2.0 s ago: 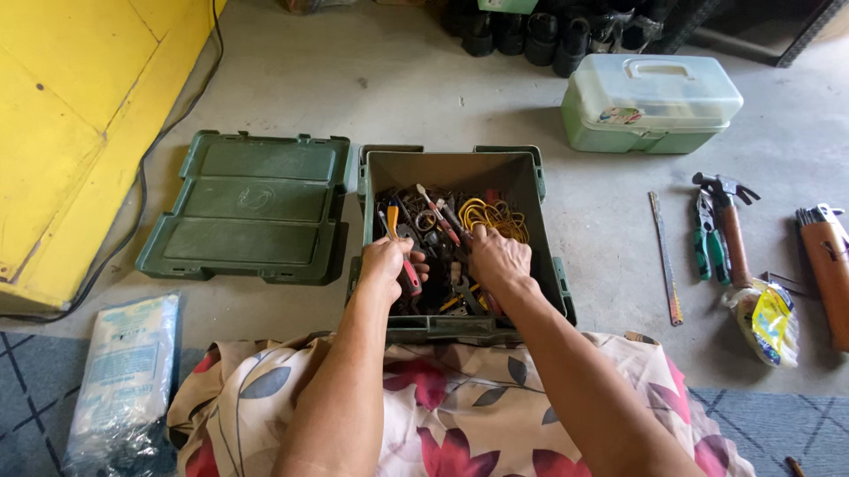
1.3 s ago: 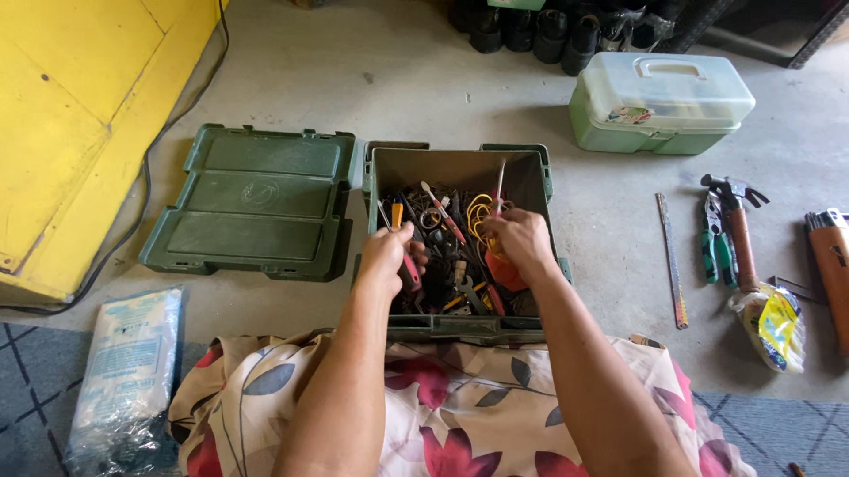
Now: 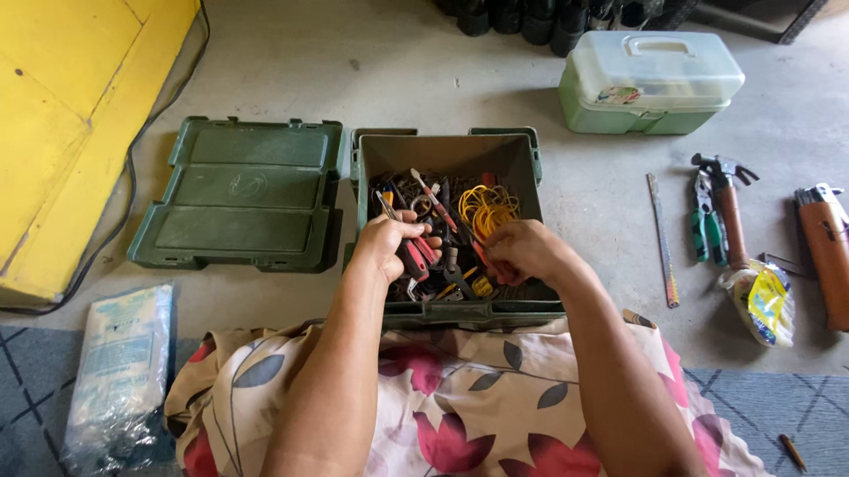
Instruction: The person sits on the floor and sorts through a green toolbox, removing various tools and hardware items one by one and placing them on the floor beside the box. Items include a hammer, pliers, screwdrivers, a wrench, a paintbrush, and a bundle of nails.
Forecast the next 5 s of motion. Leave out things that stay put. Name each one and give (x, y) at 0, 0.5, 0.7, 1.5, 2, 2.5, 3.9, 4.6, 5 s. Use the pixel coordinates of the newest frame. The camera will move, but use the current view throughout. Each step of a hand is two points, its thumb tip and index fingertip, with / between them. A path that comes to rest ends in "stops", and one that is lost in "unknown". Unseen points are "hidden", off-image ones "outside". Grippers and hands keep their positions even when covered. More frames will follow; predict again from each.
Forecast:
bunch of red-handled screwdrivers: (410, 246) (414, 230) (421, 223) (645, 237) (647, 234) (671, 220) (673, 231) stops
bundle of yellow cord: (487, 208) (487, 208) (487, 208) (487, 208) (487, 208) (487, 208) (478, 207) (487, 182) (444, 196)
left hand: (415, 225)/(412, 214) (424, 212)/(429, 215) (433, 207)/(443, 212) (672, 238)/(676, 242) (674, 246)/(672, 244) (701, 241)/(701, 235) (449, 233)/(448, 223) (457, 231)/(433, 189) (461, 226)/(461, 195)
right hand: (490, 254)/(487, 253) (429, 263)/(433, 232) (441, 254)/(448, 211) (653, 247)/(669, 232) (649, 254)/(666, 230) (668, 248)/(689, 219) (472, 230)/(482, 179) (506, 180)/(506, 160) (460, 188)/(447, 167)

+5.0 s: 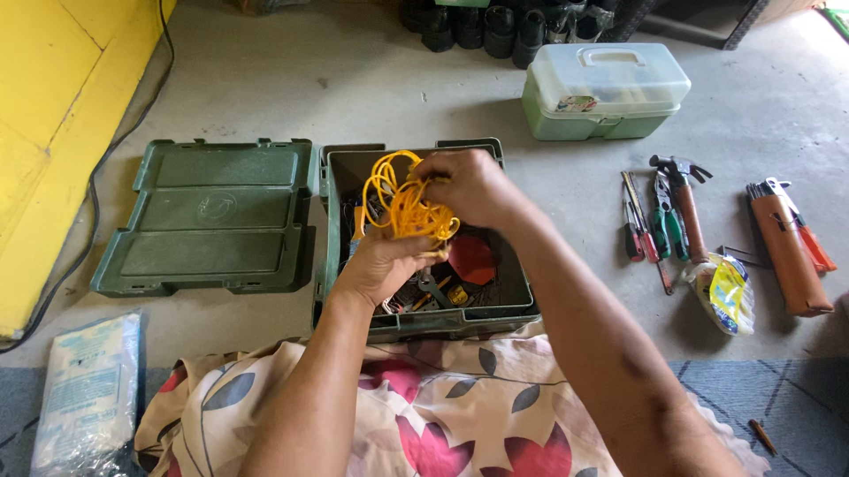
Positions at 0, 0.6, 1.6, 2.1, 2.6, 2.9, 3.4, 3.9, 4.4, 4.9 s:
bundle of yellow cord: (413, 205) (375, 198) (412, 230) (430, 237) (451, 215) (557, 176) (602, 170) (590, 160) (604, 165) (591, 147)
left hand: (427, 235)/(427, 204) (365, 192)/(361, 171) (404, 237)/(417, 229) (386, 217)/(381, 202) (424, 206)/(438, 201) (530, 167)/(544, 158) (602, 177)/(598, 169) (591, 164)/(576, 152) (579, 162)/(578, 159) (575, 161)/(574, 165)
right hand: (424, 197)/(410, 177) (425, 244)/(423, 226) (427, 219)/(434, 162) (429, 233)/(435, 211) (449, 239)/(445, 209) (539, 199)/(546, 164) (588, 180)/(591, 173) (582, 183)/(619, 141) (583, 203)/(599, 173) (571, 176)/(578, 147)

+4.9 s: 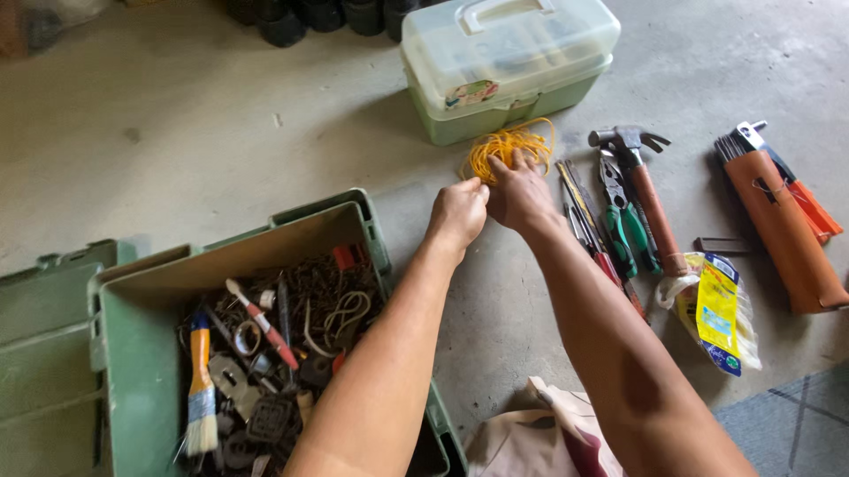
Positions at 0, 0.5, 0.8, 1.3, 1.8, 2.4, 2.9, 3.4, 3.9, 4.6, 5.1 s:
short beige string: (344, 318) (344, 318) (315, 316) (298, 326) (192, 357) (332, 335) (491, 256) (510, 186) hidden hidden hidden
red octagonal cover: (364, 375) (364, 375) (364, 375) (364, 375) (364, 375) (364, 375) (364, 375) (364, 375) (364, 375) (364, 375) (346, 375)
left hand: (484, 188)/(487, 188) (320, 268)/(330, 241) (201, 408)/(218, 371) (225, 390)/(218, 346) (245, 453)/(228, 366) (314, 361)/(328, 364) (508, 285)/(513, 265) (540, 207)/(526, 179) (503, 207)/(490, 180) (363, 288)/(371, 258) (181, 434)/(188, 399)
right hand: (490, 198)/(491, 155) (441, 272)/(423, 253) (331, 338)/(323, 323) (294, 360)/(298, 332) (171, 430)/(161, 386) (324, 381)/(314, 359) (502, 265)/(496, 249) (517, 184)/(517, 173) (504, 189)/(503, 143) (409, 236)/(404, 219) (334, 449)/(343, 406)

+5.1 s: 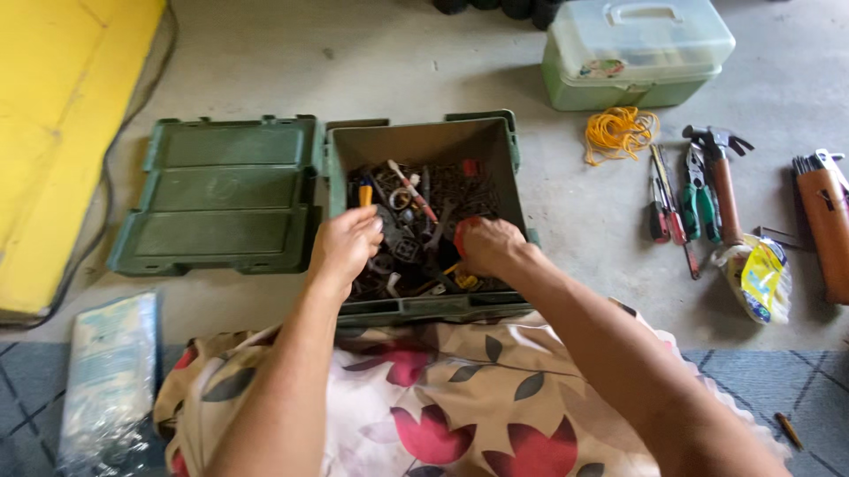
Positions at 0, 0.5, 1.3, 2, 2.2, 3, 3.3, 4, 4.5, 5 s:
red octagonal cover: (464, 238) (465, 211) (531, 207) (681, 295) (693, 293) (696, 302) stops
orange-handled paintbrush: (365, 199) (365, 199) (365, 199) (365, 199) (365, 199) (365, 199) (365, 199) (367, 204) (368, 208) (399, 208)
red and white toothbrush: (413, 191) (413, 191) (413, 191) (413, 191) (413, 191) (413, 191) (413, 191) (427, 174) (380, 210) (399, 205)
left hand: (378, 221)/(376, 209) (379, 225)/(376, 211) (509, 205)/(506, 188) (686, 283)/(688, 282) (687, 291)/(693, 294) (537, 221)/(537, 198) (356, 231)/(347, 209) (362, 237)/(360, 211) (380, 242)/(387, 234) (377, 224)/(371, 233)
right hand: (458, 271)/(466, 251) (480, 210)/(482, 185) (567, 219)/(570, 187) (664, 316)/(694, 299) (670, 314)/(689, 296) (550, 228)/(546, 207) (434, 233)/(441, 219) (442, 202)/(447, 211) (416, 222)/(418, 217) (436, 231)/(435, 233)

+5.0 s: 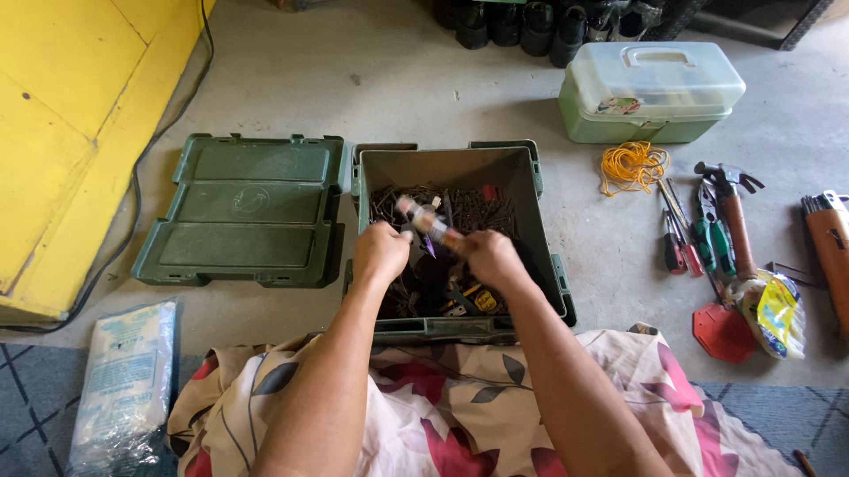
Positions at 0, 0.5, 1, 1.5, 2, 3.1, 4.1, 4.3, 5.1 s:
orange-handled paintbrush: (428, 223) (371, 222) (363, 217) (393, 222) (352, 195) (343, 194) (404, 226) (402, 233) (602, 204)
red and white toothbrush: (427, 220) (388, 203) (372, 201) (411, 243) (369, 198) (363, 207) (424, 248) (422, 254) hidden
dark pointed stick: (448, 209) (448, 209) (463, 208) (410, 213) (366, 187) (356, 195) hidden hidden hidden
left hand: (408, 237)/(402, 246) (400, 226)/(398, 224) (393, 216)/(389, 215) (416, 221)/(416, 224) (378, 199)/(378, 186) (372, 187)/(368, 192) (425, 229)/(425, 225) (422, 230)/(423, 231) (616, 223)/(621, 216)
right hand: (465, 246)/(462, 249) (454, 237)/(459, 236) (466, 222)/(469, 229) (422, 243)/(422, 247) (484, 223)/(488, 227) (468, 291)/(464, 253) (445, 270)/(449, 252) (425, 273)/(432, 246) (613, 233)/(616, 232)

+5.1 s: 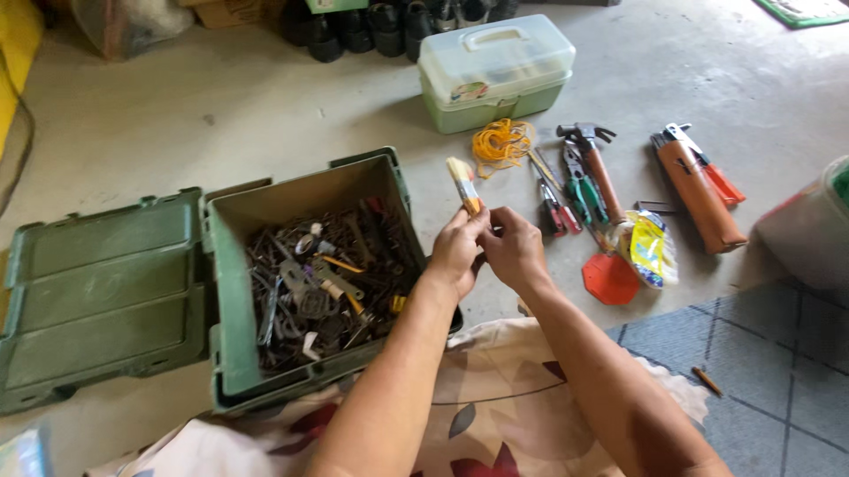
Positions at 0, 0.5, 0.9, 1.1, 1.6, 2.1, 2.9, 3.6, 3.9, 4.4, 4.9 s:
orange-handled paintbrush: (468, 195) (465, 169) (446, 161) (452, 156) (461, 162) stops
red and white toothbrush: hidden hidden (453, 154) (463, 147) (478, 164) stops
rusty open-end wrench: (359, 241) (359, 241) (359, 241) (359, 241) (359, 241) (320, 258) (253, 287) (272, 286) (211, 278) (241, 277) (229, 277)
flat silver wrench: (338, 282) (338, 282) (338, 282) (338, 282) (338, 282) hidden hidden (306, 258) (219, 287) (237, 278) (241, 299)
flat metal plate tool: (295, 280) (295, 280) (295, 280) (295, 280) (295, 280) (295, 280) (295, 280) (295, 280) (295, 280) (289, 240) (234, 279)
left hand: (480, 213)/(486, 204) (478, 178)/(477, 178) (456, 164)/(462, 170) (457, 163)/(458, 170) (442, 170)/(444, 156) (260, 300)/(260, 290) (240, 283)/(245, 277) (254, 264)/(264, 278) (198, 269)/(206, 270) (230, 260)/(241, 269) (205, 259)/(217, 253)
right hand: (479, 223)/(484, 220) (469, 190)/(474, 178) (453, 183)/(456, 169) (455, 173)/(462, 152) (440, 174)/(436, 161) (371, 249)/(377, 246) (334, 285)/(350, 279) (304, 281)/(313, 279) (281, 258)/(286, 258) (285, 246)/(293, 246) (295, 278)/(305, 273)

